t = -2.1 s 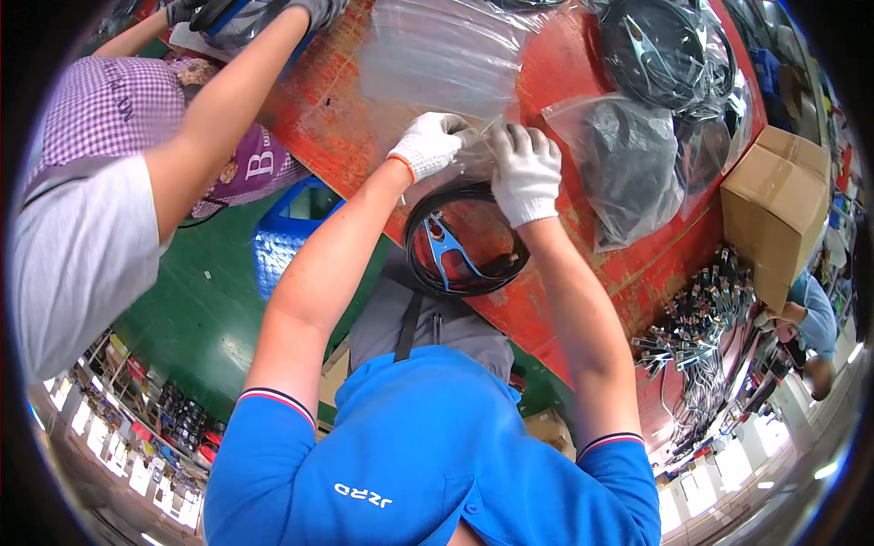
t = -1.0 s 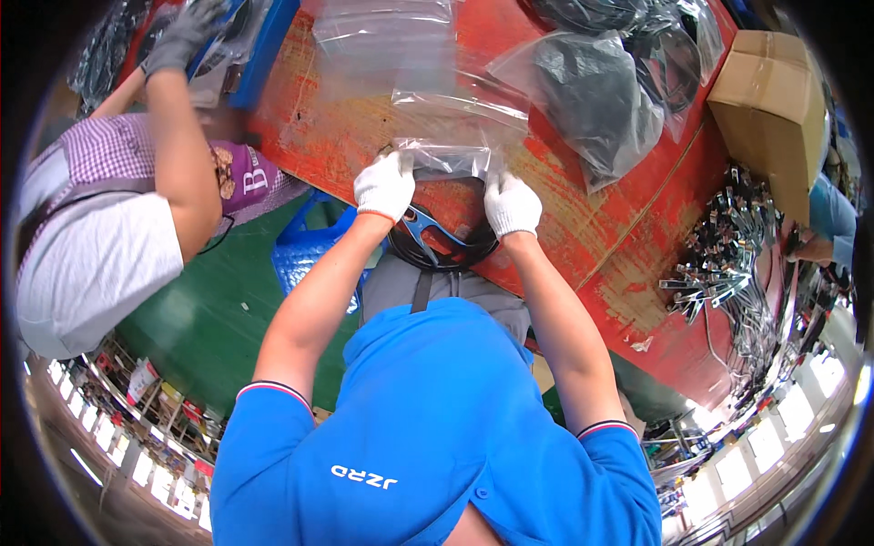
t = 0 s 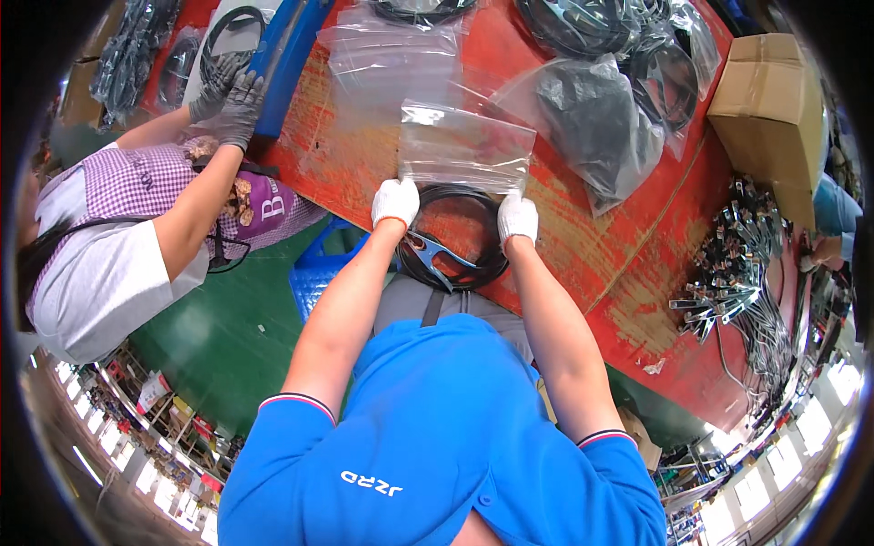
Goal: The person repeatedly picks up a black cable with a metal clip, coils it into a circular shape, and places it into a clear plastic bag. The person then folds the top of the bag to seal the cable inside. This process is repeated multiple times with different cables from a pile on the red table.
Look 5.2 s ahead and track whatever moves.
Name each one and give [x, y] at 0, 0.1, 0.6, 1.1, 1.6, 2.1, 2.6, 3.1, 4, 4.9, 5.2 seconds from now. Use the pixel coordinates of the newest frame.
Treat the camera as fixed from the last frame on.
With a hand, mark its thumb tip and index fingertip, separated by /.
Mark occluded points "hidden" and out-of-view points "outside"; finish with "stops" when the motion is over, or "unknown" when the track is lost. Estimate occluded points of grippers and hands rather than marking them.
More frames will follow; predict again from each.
black cable with blue-handled metal clamp: [455, 238] [455, 238] [453, 240] [451, 241] [453, 242] [451, 243] [453, 242] [453, 241] [455, 245] [455, 238] [452, 267]
clear plastic bag: [464, 150] [465, 145] [461, 170] [453, 176] [446, 185] [444, 192] [444, 196] [445, 190] [449, 203] [454, 217] [452, 254]
left hand: [407, 174]/[402, 189] [406, 175]/[404, 191] [406, 195]/[400, 198] [398, 207]/[389, 215] [398, 220]/[390, 225] [395, 242]/[388, 241] [397, 250]/[391, 250] [398, 251]/[393, 252] [407, 271]/[401, 273] [393, 258]/[385, 271] [379, 288]/[376, 292]
right hand: [513, 189]/[510, 207] [513, 187]/[509, 206] [516, 202]/[512, 205] [505, 208]/[512, 214] [506, 211]/[514, 217] [505, 215]/[514, 221] [509, 222]/[518, 230] [509, 221]/[515, 228] [513, 238]/[522, 246] [514, 253]/[527, 255] [525, 279]/[532, 286]

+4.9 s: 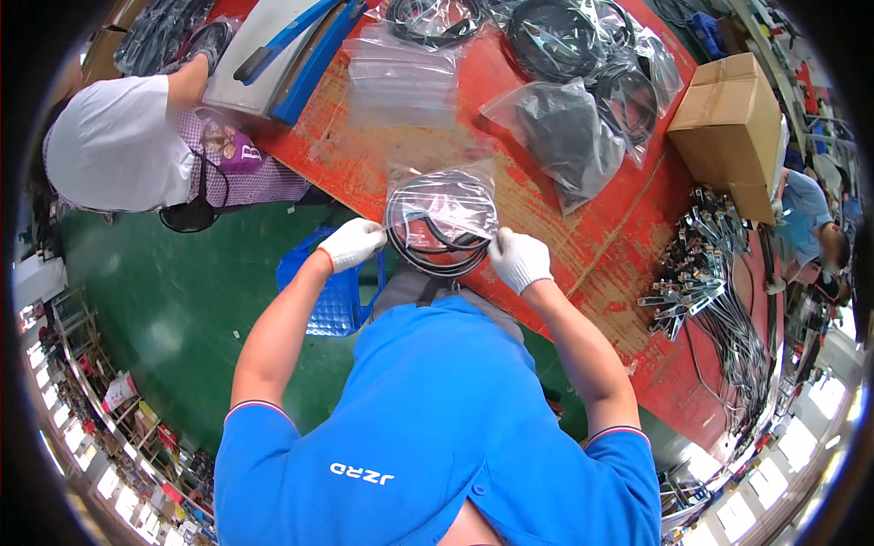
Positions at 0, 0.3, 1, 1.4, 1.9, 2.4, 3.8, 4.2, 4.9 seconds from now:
black cable with blue-handled metal clamp: [441, 224] [438, 242] [420, 130] [420, 130] [420, 130] [420, 130] hidden hidden hidden
clear plastic bag: [441, 207] [439, 233] [418, 131] [418, 131] [418, 131] [418, 131] hidden hidden hidden
black cable with silver metal clamp: hidden hidden hidden hidden hidden [681, 311] [663, 307] [657, 305] [654, 328]
left hand: [385, 237]/[376, 251] [371, 257]/[367, 264] [336, 176]/[337, 183] [415, 235]/[408, 235] [487, 234]/[476, 230] [538, 309]/[527, 302] [728, 281]/[735, 264] [725, 252]/[725, 232] [705, 270]/[707, 256]
right hand: [493, 240]/[504, 245] [503, 254]/[508, 265] [466, 213]/[476, 217] [495, 274]/[498, 278] [579, 333]/[576, 332] [680, 310]/[677, 306] [661, 305]/[656, 308] [655, 304]/[649, 306] [648, 332]/[643, 329]

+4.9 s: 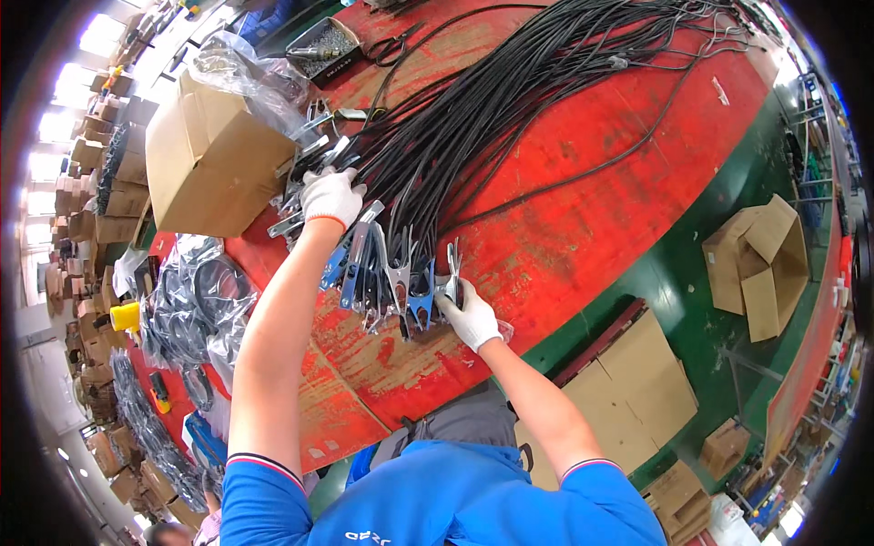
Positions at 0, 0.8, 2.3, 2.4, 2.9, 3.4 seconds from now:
black cable with blue-handled metal clamp: hidden hidden [375, 353] [339, 395] [254, 456] [243, 471]
left hand: [362, 189]/[351, 178] [405, 195]/[396, 194] [361, 299]/[366, 323] [331, 356]/[336, 374] [235, 474]/[241, 480] [232, 482]/[240, 480]
right hand: [442, 299]/[460, 280] [474, 307]/[470, 301] [517, 288]/[512, 286] [487, 283]/[491, 269] [358, 327]/[364, 311] [302, 463]/[296, 454]

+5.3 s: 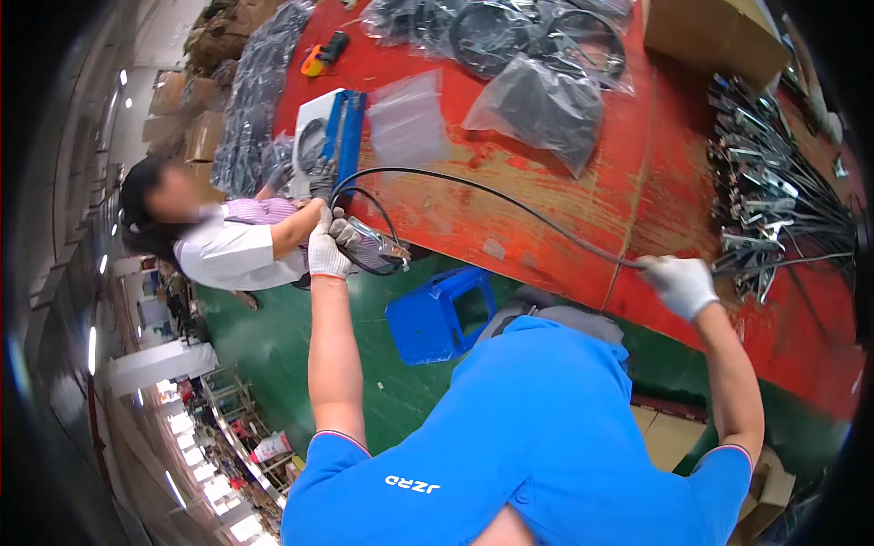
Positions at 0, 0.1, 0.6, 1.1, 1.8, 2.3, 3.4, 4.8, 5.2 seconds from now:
black cable with blue-handled metal clamp: [376, 222] [393, 219] [500, 250] [524, 250] [390, 214] [471, 223] [525, 234] [514, 266] [500, 204]
left hand: [318, 206]/[336, 212] [343, 197]/[360, 204] [477, 198]/[487, 216] [486, 194]/[503, 222] [309, 195]/[324, 209] [457, 205]/[465, 224] [469, 175]/[482, 204] [520, 259]/[518, 262] [500, 231]/[495, 231]
right hand: [654, 279]/[643, 266] [585, 315]/[576, 303] [502, 229]/[495, 215] [522, 180]/[513, 169] [668, 218]/[662, 207] [524, 266]/[522, 252] [728, 271]/[729, 257] [544, 240]/[554, 233] [512, 204]/[515, 203]

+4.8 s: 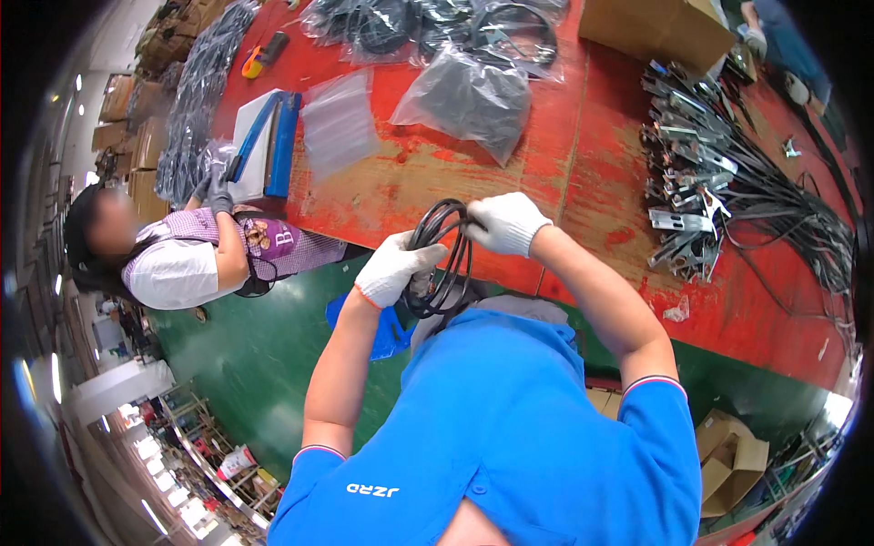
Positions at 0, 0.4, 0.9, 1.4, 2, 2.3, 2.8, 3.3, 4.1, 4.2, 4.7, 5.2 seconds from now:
black cable with blue-handled metal clamp: [440, 257] [425, 197] [415, 188] [413, 190] [417, 192] [411, 195] [395, 193] [390, 192] stops
left hand: [442, 248]/[442, 251] [423, 222]/[418, 223] [422, 231]/[419, 212] [394, 177]/[387, 173] [419, 195]/[393, 174] [429, 202]/[410, 175] [382, 198]/[360, 186] [363, 172]/[358, 169] [361, 166]/[360, 166] [362, 162]/[361, 163] [379, 156]/[381, 160] [376, 155]/[379, 158]
right hand: [469, 229]/[479, 222] [438, 196]/[441, 195] [479, 189]/[490, 183] [437, 179]/[448, 150] [449, 193]/[466, 161] [446, 202]/[459, 169] [434, 196]/[448, 168] [436, 194]/[453, 176] [453, 171]/[461, 166] [444, 160]/[452, 156] [397, 145]/[402, 152] [378, 141]/[383, 150]

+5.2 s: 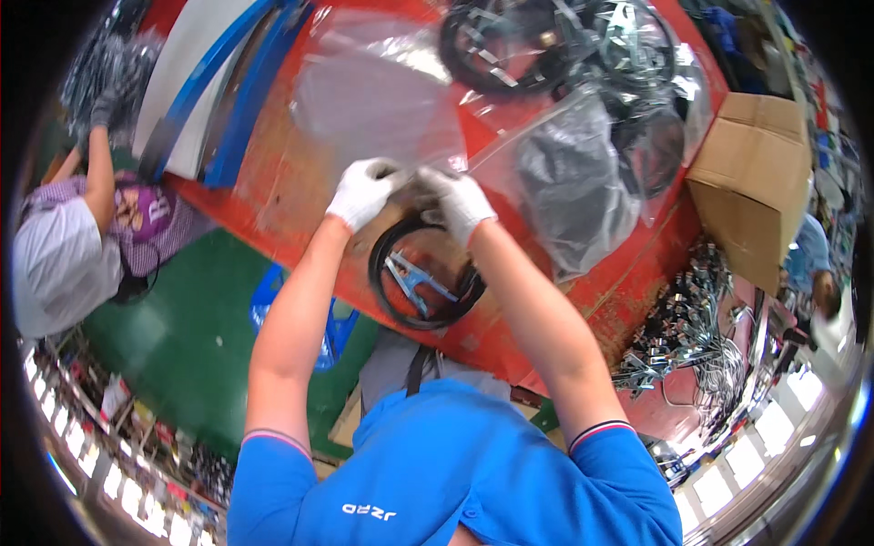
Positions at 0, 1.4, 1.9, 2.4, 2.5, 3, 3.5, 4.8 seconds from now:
black cable with blue-handled metal clamp: [429, 270] [429, 270] [429, 270] [429, 270] [429, 270] [429, 270] [429, 270] [423, 296]
clear plastic bag: [382, 116] [398, 133] [419, 177] [421, 208] [422, 209] [417, 207] [420, 198] [416, 227]
left hand: [403, 176]/[400, 173] [366, 177]/[361, 168] [380, 214]/[372, 215] [381, 231]/[371, 238] [382, 233]/[371, 239] [371, 218]/[365, 229] [365, 215]/[357, 226] [357, 259]/[351, 255]
right hand: [425, 170]/[418, 174] [481, 161]/[481, 153] [488, 224]/[490, 232] [469, 253]/[475, 257] [471, 253]/[475, 255] [472, 242]/[472, 251] [478, 232]/[477, 245] [473, 263]/[480, 262]

